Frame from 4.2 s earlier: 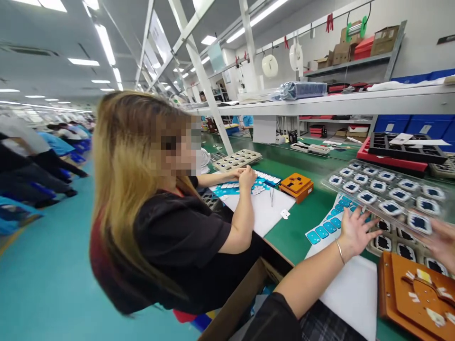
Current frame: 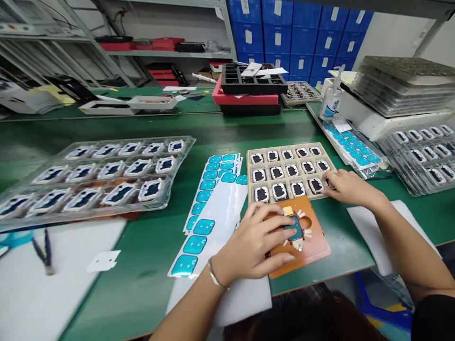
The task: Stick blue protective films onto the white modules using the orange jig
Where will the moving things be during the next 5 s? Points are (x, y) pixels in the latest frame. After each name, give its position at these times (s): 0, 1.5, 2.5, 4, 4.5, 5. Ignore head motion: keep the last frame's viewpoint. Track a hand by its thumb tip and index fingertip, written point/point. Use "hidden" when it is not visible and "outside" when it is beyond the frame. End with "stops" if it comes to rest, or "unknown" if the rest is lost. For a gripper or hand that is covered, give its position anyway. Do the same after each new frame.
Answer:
white backing sheet with blue films: (210, 227) (210, 227) (210, 227) (208, 229) (199, 226) (202, 223)
white square module: (330, 183) (295, 225) (292, 227) (331, 185) stops
blue protective film: (293, 227) (295, 227) (292, 228) (331, 184) (331, 186) hidden
left hand: (294, 257)/(299, 234) (293, 241)/(286, 207) (294, 240)/(289, 218) (235, 191)/(227, 183) (233, 190)/(226, 183) (235, 184)/(228, 185)
right hand: (323, 189)/(325, 183) (303, 237)/(292, 222) (301, 240)/(293, 227) (336, 186)/(325, 181) (327, 176)/(324, 175) (323, 176)/(322, 177)

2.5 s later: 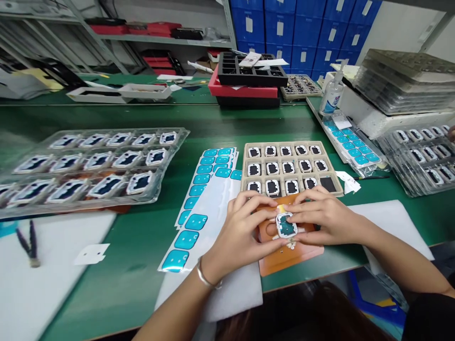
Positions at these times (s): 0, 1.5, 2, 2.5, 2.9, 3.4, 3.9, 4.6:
white square module: (286, 224) (328, 182) stops
white square module: (311, 184) (311, 184) (311, 184) (311, 184) (311, 184) (311, 184) (312, 186) (303, 201)
blue protective film: (286, 225) (330, 183) stops
blue protective film: (236, 174) (236, 174) (228, 179) (228, 178) (227, 178) (227, 179) (259, 205) (291, 226)
left hand: (287, 238)/(283, 215) (230, 186)/(222, 177) (228, 185)/(221, 178) (231, 179)/(223, 179) (230, 179)/(223, 178) (230, 180)/(223, 176) (255, 199)/(259, 197) (277, 231)/(286, 231)
right hand: (294, 238)/(287, 225) (333, 184)/(322, 178) (324, 174)/(322, 172) (320, 173)/(320, 174) (319, 174)/(320, 176) (318, 175)/(320, 176) (313, 195)/(311, 193) (309, 205)/(301, 204)

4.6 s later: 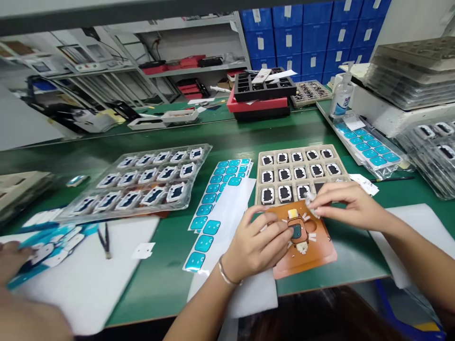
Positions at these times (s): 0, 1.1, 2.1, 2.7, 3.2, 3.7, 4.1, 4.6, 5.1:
white square module: (313, 206) (312, 215) (298, 229) (300, 225) (305, 209) (309, 203) (308, 234) (307, 244) (307, 244)
blue protective film: (295, 230) (300, 230) (298, 229) (302, 219) (305, 210) (308, 204) (306, 236) (304, 246) (304, 246)
left hand: (288, 235)/(296, 235) (304, 267)/(304, 236) (298, 244)/(293, 216) (307, 254)/(302, 209) (303, 249)/(300, 203) (304, 254)/(310, 214) (292, 232)/(299, 231) (287, 235)/(294, 249) (294, 246)/(295, 252)
right hand: (317, 210)/(309, 209) (318, 227)/(318, 215) (304, 241)/(303, 231) (305, 241)/(304, 222) (306, 228)/(304, 198) (309, 219)/(306, 200) (310, 253)/(299, 226) (311, 258)/(301, 243) (311, 252)/(301, 242)

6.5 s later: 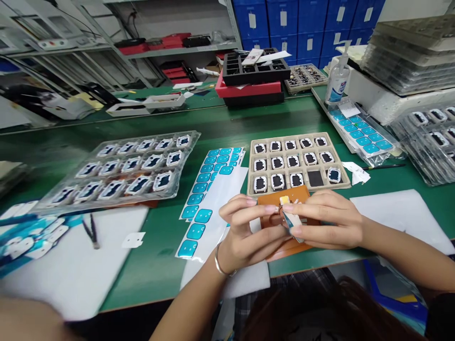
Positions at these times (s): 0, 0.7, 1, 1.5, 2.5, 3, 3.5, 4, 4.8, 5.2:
white square module: (291, 223) (296, 224) (295, 222) (298, 226) (295, 226) (296, 227) (302, 227) (290, 229) (290, 229) (294, 229)
blue protective film: (288, 222) (294, 225) (294, 223) (298, 226) (294, 225) (296, 227) (302, 226) (291, 228) stops
left hand: (284, 229)/(287, 232) (284, 226)/(289, 233) (284, 227)/(293, 233) (287, 232)/(293, 236) (293, 242)/(301, 232) (289, 239)/(300, 232) (285, 240)/(288, 220) (280, 253)/(287, 228) (290, 255)/(278, 230) (293, 251)/(284, 230)
right hand: (303, 234)/(290, 233) (300, 230)/(297, 233) (300, 229)/(296, 232) (304, 241)/(309, 246) (300, 251)/(291, 208) (307, 257)/(292, 211) (319, 247)/(287, 215) (301, 226)/(274, 216) (300, 224)/(277, 209) (296, 226)/(283, 216)

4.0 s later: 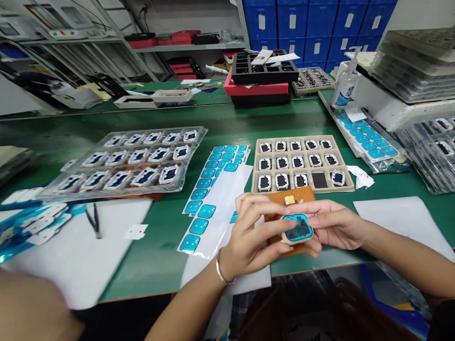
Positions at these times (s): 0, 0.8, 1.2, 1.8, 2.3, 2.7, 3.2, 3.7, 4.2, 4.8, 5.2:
white backing sheet with blue films: (214, 209) (214, 209) (214, 209) (214, 209) (215, 203) (229, 192) (240, 201) (234, 189) (213, 197) stops
white square module: (297, 228) (297, 228) (301, 228) (313, 180) (320, 180) hidden hidden hidden (320, 179) stops
blue protective film: (297, 227) (297, 229) (300, 229) (312, 180) hidden hidden hidden hidden (320, 179) stops
blue protective film: hidden hidden hidden hidden hidden (264, 155) (286, 169) (301, 176) (292, 210) (294, 215) (296, 221)
left hand: (288, 250)/(294, 227) (296, 254)/(286, 228) (299, 250)/(292, 229) (279, 205)/(277, 186) (245, 183)/(221, 171) (256, 185)/(263, 165) (263, 190)/(281, 184) (260, 187)/(267, 170) (260, 184)/(262, 175) (290, 229)/(295, 227) (297, 241)/(298, 226)
right hand: (308, 226)/(281, 215) (308, 224)/(284, 208) (304, 225)/(290, 215) (316, 180)/(306, 175) (324, 182)/(321, 185) (319, 176)/(306, 174) (308, 186)/(293, 182) (318, 188)/(300, 181) (311, 216)/(288, 213) (307, 221)/(295, 220) (324, 180)/(311, 179)

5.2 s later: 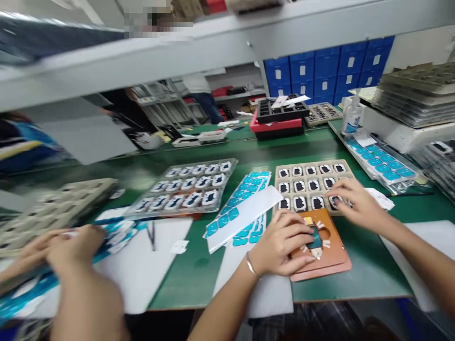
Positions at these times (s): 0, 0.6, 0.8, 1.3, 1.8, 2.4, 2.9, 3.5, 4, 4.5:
white backing sheet with blue films: (242, 218) (242, 218) (242, 218) (242, 218) (242, 218) (242, 218) (242, 218) (239, 217) (240, 209) (310, 245)
white square module: (345, 181) (344, 180) (347, 180) (323, 225) (325, 226) (312, 231) (311, 233) (325, 208) (346, 181) (347, 181)
blue protective film: (314, 238) (313, 236) (316, 235) (312, 236) (315, 234) (312, 233) (311, 234) (324, 208) (337, 192) (347, 181)
left hand: (315, 258)/(316, 243) (316, 258)/(319, 243) (315, 256)/(318, 244) (316, 256)/(317, 241) (318, 267)/(315, 240) (315, 251)/(308, 221) (315, 247)/(308, 226) (275, 205)/(265, 190) (257, 207)/(258, 199) (308, 244)/(319, 244)
right hand: (338, 200)/(325, 198) (339, 186)/(339, 183) (340, 185)/(342, 178) (328, 231)/(321, 221) (327, 238)/(322, 228) (316, 246)/(311, 236) (315, 247)/(312, 237) (327, 220)/(319, 199) (350, 182)/(345, 181) (324, 196)/(312, 184)

